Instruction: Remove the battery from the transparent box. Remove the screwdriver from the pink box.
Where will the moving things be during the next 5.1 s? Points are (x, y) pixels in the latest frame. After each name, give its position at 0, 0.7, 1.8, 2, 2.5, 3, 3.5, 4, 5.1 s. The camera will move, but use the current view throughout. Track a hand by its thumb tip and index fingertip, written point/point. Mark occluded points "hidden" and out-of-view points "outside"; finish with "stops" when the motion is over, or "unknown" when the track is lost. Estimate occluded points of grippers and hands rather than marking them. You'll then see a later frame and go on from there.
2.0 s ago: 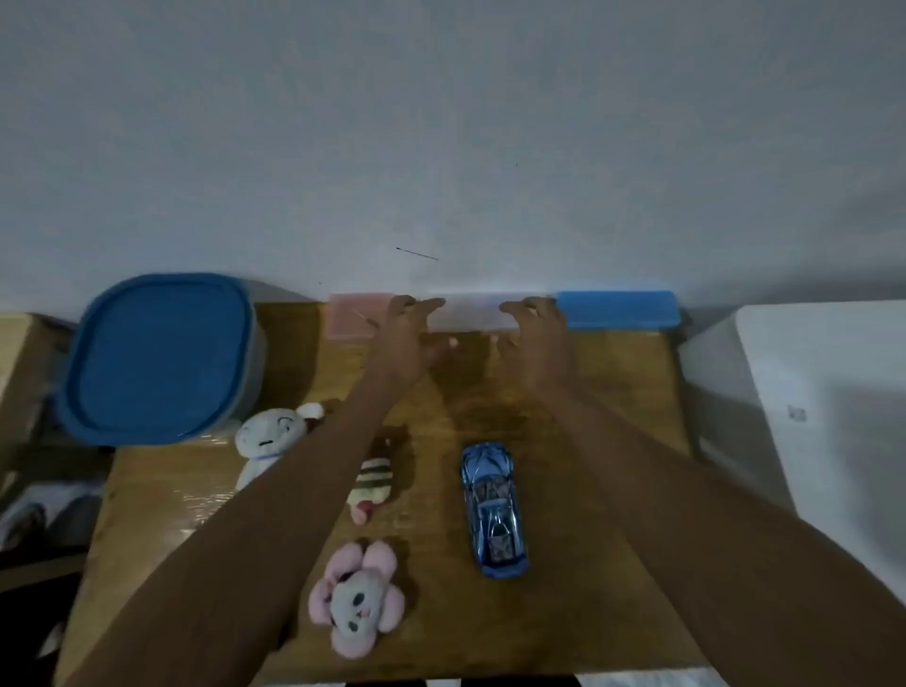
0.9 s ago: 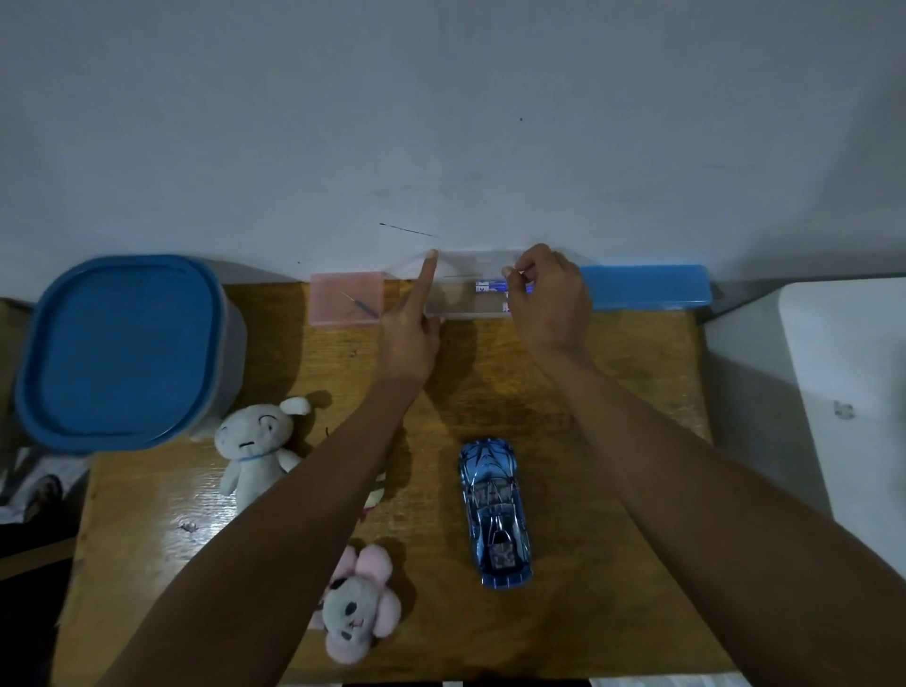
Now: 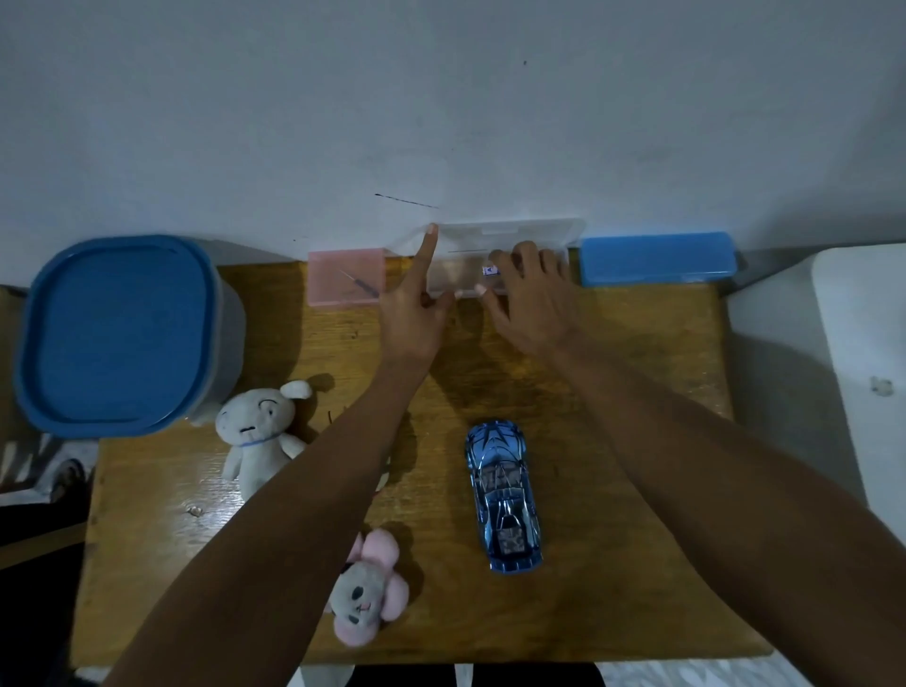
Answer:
bunch of three blue-and-white batteries: (491, 271) (499, 285) (517, 317) (512, 327) (525, 323) stops
left hand: (448, 292)/(423, 226) (446, 292)/(425, 227) (446, 292)/(425, 224) (445, 292)/(426, 225) (445, 294)/(420, 221) (462, 288)/(442, 259) (460, 286)/(439, 258) (347, 284)/(319, 244) (312, 291)/(272, 237)
right hand: (482, 286)/(501, 262) (487, 290)/(509, 278) (490, 325)/(509, 318) (491, 326)/(507, 319) (534, 251)/(542, 231) (524, 280)/(537, 259) (522, 279)/(537, 257) (374, 285)/(374, 259) (352, 233)/(378, 234)

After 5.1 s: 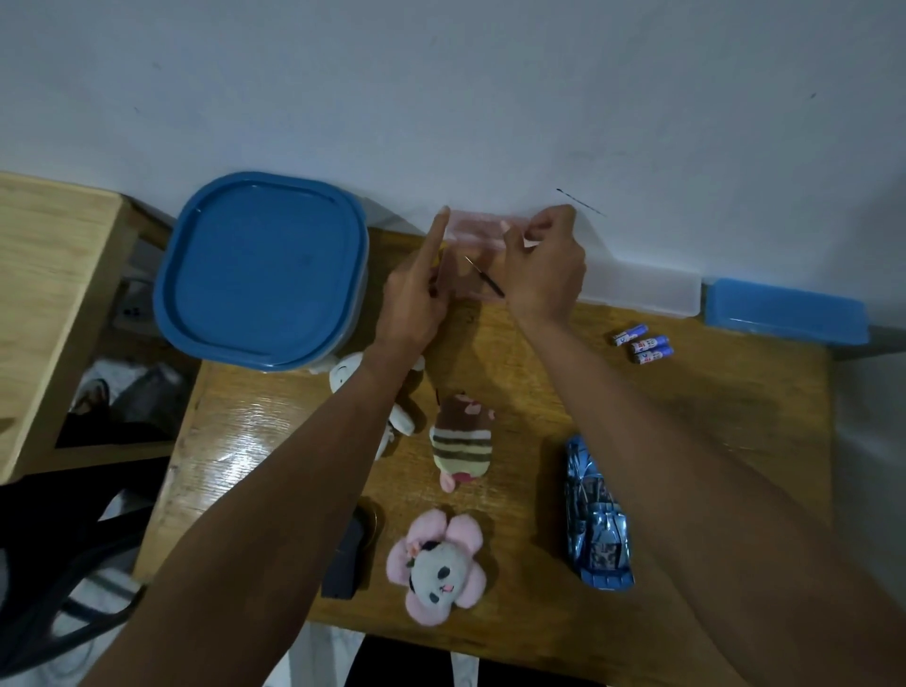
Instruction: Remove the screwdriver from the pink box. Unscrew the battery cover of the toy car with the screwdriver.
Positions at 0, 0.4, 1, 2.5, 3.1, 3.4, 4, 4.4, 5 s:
shiny blue toy car: (597, 517) (597, 517) (597, 517) (597, 517) (613, 464) (600, 466) (645, 496) (642, 494) (692, 538)
small black-handled screwdriver: (486, 278) (483, 274) (488, 263) (620, 340) (702, 479) (713, 485) (737, 474) (767, 480) (790, 482)
left hand: (451, 267)/(434, 208) (457, 269)/(434, 204) (453, 274)/(433, 205) (572, 398)/(568, 361) (631, 529)/(630, 459) (631, 507)/(635, 466) (675, 502)/(675, 458) (671, 494)/(683, 475) (689, 512)/(698, 472)
right hand: (512, 221)/(536, 227) (492, 280)/(492, 274) (504, 275)/(500, 262) (618, 352)/(619, 346) (714, 509)/(718, 505) (727, 512)/(729, 506) (761, 509)/(762, 499) (797, 509)/(796, 495) (810, 506)/(840, 502)

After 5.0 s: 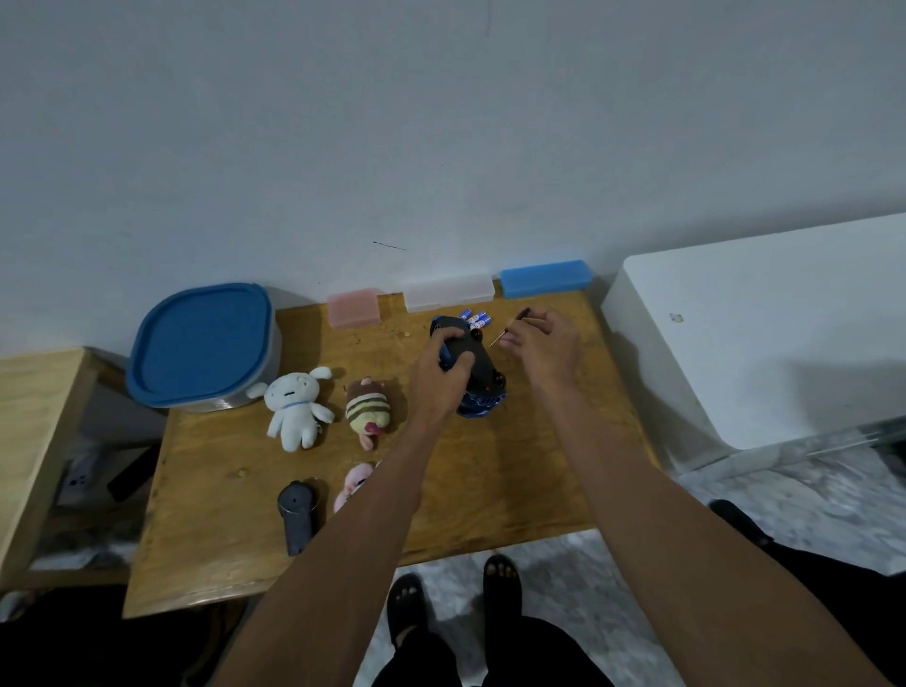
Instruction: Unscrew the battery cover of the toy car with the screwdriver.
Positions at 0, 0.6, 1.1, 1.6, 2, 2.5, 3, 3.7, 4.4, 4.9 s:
shiny blue toy car: (471, 365) (466, 362) (465, 367) (464, 366) (468, 362) (468, 359) (467, 359) (473, 354) stops
small black-handled screwdriver: (511, 324) (504, 311) (495, 320) (486, 314) (484, 305) (481, 299) (478, 297) (484, 293) (485, 288) (488, 285)
black battery cover: (474, 368) (468, 359) (465, 363) (464, 361) (467, 357) (469, 354) (468, 355) (474, 350) stops
left hand: (468, 355)/(464, 334) (477, 373)/(461, 334) (470, 378)/(455, 341) (468, 376)/(454, 341) (473, 371)/(458, 336) (473, 373)/(456, 335) (472, 376)/(453, 337) (484, 372)/(460, 331) (490, 365)/(464, 326) (485, 362)/(461, 323)
right hand: (512, 324)/(518, 314) (503, 314)/(511, 303) (496, 319)/(502, 312) (485, 317)/(488, 308) (482, 312)/(488, 292) (476, 300)/(483, 284) (478, 300)/(481, 288) (477, 295)/(487, 275) (482, 287)/(485, 272) (488, 286)/(489, 263)

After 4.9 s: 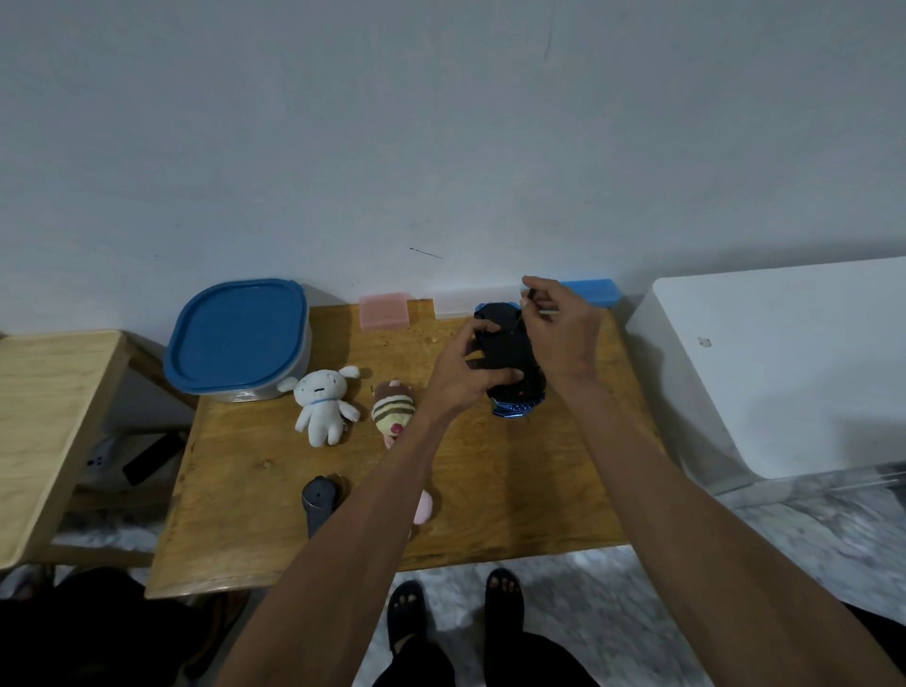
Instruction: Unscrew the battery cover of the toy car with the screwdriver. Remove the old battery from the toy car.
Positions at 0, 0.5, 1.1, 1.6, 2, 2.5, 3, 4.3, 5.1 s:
shiny blue toy car: (510, 357) (507, 357) (505, 359) (505, 365) (489, 386) (483, 398) (473, 394) (472, 397) (482, 365)
small black-handled screwdriver: (528, 297) (523, 297) (516, 296) (534, 308) (548, 371) (537, 414) hidden hidden hidden
black battery cover: (510, 353) (507, 353) (505, 354) (504, 361) (490, 383) (485, 393) (476, 391) (518, 442) (518, 442)
blue-and-white AA battery: hidden hidden hidden hidden hidden hidden hidden (472, 387) (481, 358)
blue-and-white AA battery: hidden hidden hidden hidden hidden hidden hidden (473, 406) (486, 377)
blue-and-white AA battery: hidden hidden hidden hidden hidden hidden hidden (473, 397) (483, 368)
left hand: (520, 372)/(498, 332) (515, 373)/(494, 333) (512, 377)/(494, 336) (510, 388)/(495, 344) (493, 410)/(478, 370) (485, 421)/(475, 380) (477, 418)/(466, 378) (473, 421)/(466, 374) (497, 411)/(478, 347)
right hand: (528, 298)/(530, 276) (518, 300)/(525, 287) (517, 298)/(521, 287) (538, 307)/(541, 287) (549, 377)/(551, 364) (538, 418)/(538, 411) (480, 381)/(480, 370) (521, 405)/(520, 404) (491, 349)/(496, 354)

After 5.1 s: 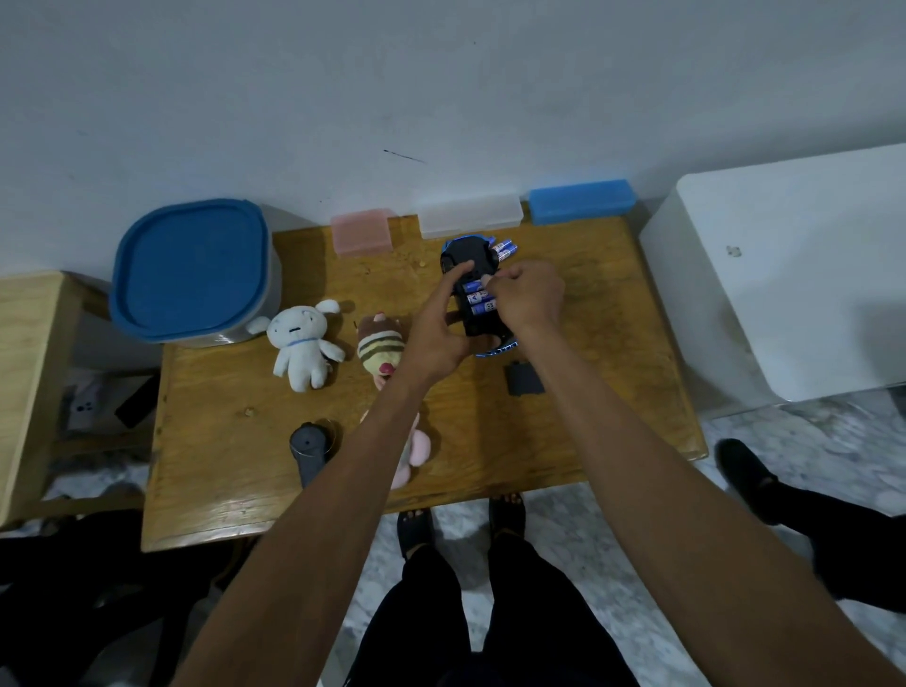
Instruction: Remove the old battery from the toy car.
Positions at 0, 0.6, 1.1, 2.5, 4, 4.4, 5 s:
shiny blue toy car: (478, 293) (482, 287) (478, 290) (477, 278) (474, 278) (471, 276) (472, 296)
blue-and-white AA battery: (484, 307) (486, 299) hidden (533, 275) (531, 287) (531, 290) hidden
blue-and-white AA battery: (480, 296) (482, 289) hidden (480, 290) (484, 294) (478, 291) (537, 268)
left hand: (498, 346)/(473, 271) (499, 340)/(472, 260) (502, 339)/(479, 258) (481, 334)/(461, 247) (499, 333)/(465, 252) (494, 325)/(459, 247) (480, 347)/(454, 262)
right hand: (489, 273)/(495, 278) (499, 261)/(491, 255) (476, 292)/(477, 284) (509, 251)/(515, 289) (498, 282)/(502, 285) (488, 278)/(503, 284) (524, 243)/(505, 254)

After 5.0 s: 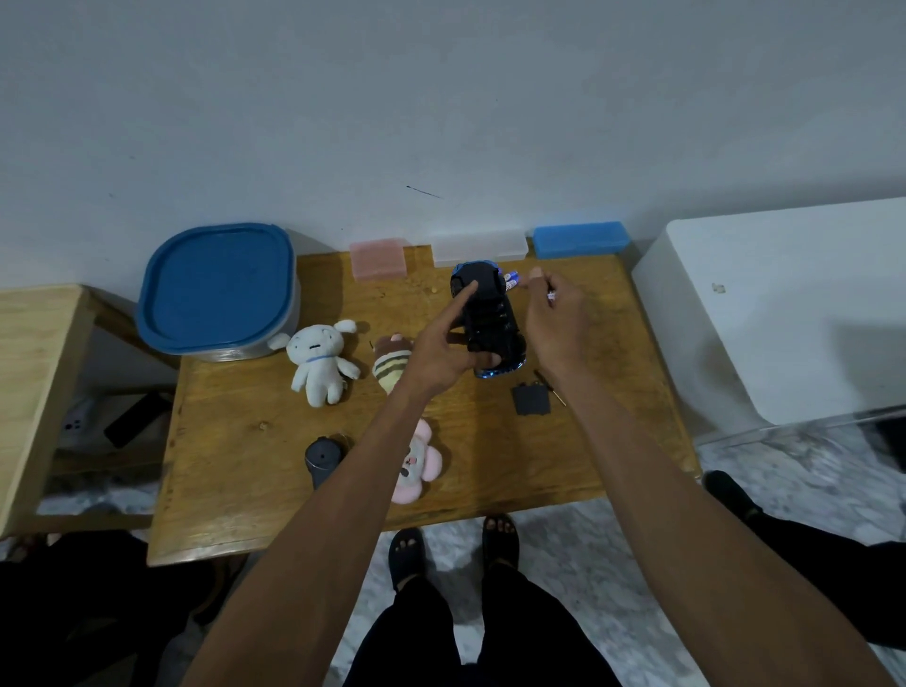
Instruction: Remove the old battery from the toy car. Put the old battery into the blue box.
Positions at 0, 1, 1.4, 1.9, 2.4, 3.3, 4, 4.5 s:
shiny blue toy car: (488, 319) (496, 375) (487, 325) stops
blue-and-white AA battery: (551, 295) (594, 283) (609, 257) (597, 255) (608, 229) hidden (579, 239) (578, 242)
left hand: (495, 366)/(473, 288) (523, 320)/(497, 281) (563, 256)/(552, 232) (556, 254)/(549, 235) (554, 258)/(541, 214) (553, 255)/(539, 207) (552, 253)/(540, 205) (555, 256)/(545, 221)
right hand: (540, 272)/(521, 281) (580, 268)/(578, 275) (597, 247)/(605, 227) (589, 245)/(595, 227) (593, 216)/(601, 208) (570, 226)/(577, 233) (576, 236)/(580, 237) (589, 234)/(593, 225)

